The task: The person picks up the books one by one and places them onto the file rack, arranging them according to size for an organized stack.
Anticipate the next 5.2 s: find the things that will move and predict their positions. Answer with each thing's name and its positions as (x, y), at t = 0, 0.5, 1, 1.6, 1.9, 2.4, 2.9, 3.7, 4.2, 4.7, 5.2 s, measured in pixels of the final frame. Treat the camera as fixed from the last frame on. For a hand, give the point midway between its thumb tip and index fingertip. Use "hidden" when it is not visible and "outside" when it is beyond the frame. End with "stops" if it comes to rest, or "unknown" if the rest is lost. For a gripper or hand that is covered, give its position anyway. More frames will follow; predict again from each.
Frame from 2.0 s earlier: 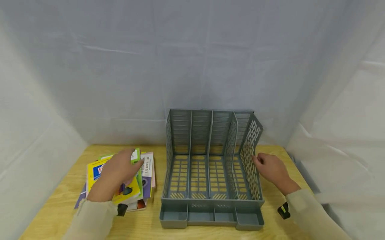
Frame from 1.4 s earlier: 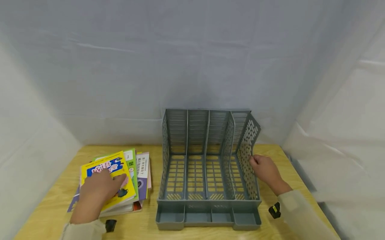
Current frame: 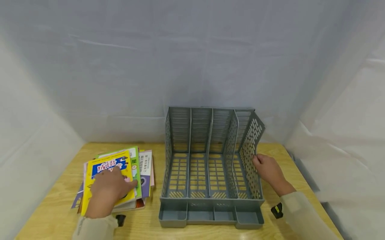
small yellow book with blue title panel: (109, 180) (109, 183) (104, 182) (103, 173) (103, 156) (105, 155) (108, 153) (106, 152) (107, 152) (108, 150) (138, 145)
left hand: (126, 176) (94, 186) (94, 184) (89, 169) (89, 149) (104, 152) (108, 160) (107, 159) (107, 161) (109, 158) (139, 149)

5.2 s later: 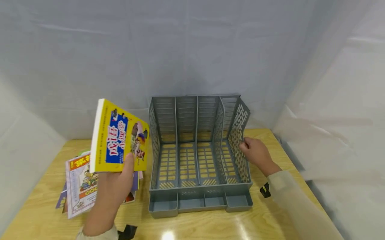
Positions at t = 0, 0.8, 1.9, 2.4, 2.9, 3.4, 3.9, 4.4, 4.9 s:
small yellow book with blue title panel: (122, 139) (149, 154) (172, 153) (171, 150) (170, 145) (173, 145) (159, 149) stops
left hand: (123, 143) (148, 154) (172, 160) (165, 154) (166, 152) (168, 155) (151, 159) (151, 166) (152, 165)

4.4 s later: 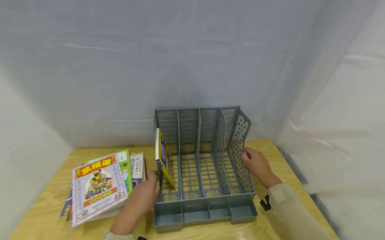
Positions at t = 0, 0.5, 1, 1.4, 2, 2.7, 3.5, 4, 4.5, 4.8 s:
pale lilac book with red title banner: (99, 187) (99, 187) (99, 187) (99, 187) (99, 187) (91, 190) (90, 193) (90, 156) (99, 162) (110, 161)
left hand: (154, 174) (156, 173) (105, 168) (73, 184) (85, 187) (78, 187) (71, 182) (75, 162) (104, 173) (109, 172)

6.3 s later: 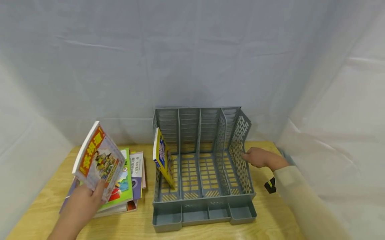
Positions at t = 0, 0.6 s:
pale lilac book with red title banner: (100, 162) (116, 162)
left hand: (103, 175) (123, 174)

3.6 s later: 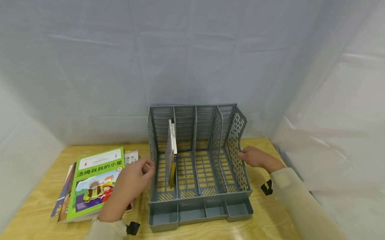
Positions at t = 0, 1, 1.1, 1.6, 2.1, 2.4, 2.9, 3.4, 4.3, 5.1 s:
thick green book with cartoon cover: (98, 183) (98, 183) (98, 183) (98, 183) (98, 183) (99, 181) (98, 182) (101, 183) (81, 159) (85, 155)
left hand: (153, 166) (151, 175) (151, 175) (125, 171) unknown

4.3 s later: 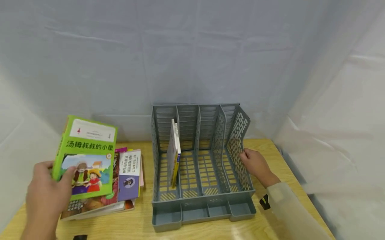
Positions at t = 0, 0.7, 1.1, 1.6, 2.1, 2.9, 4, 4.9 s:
thick green book with cartoon cover: (85, 159) (89, 155) (90, 154) (90, 153) (90, 153) (93, 147) (161, 132) (173, 153)
left hand: (63, 165) (90, 162) unknown

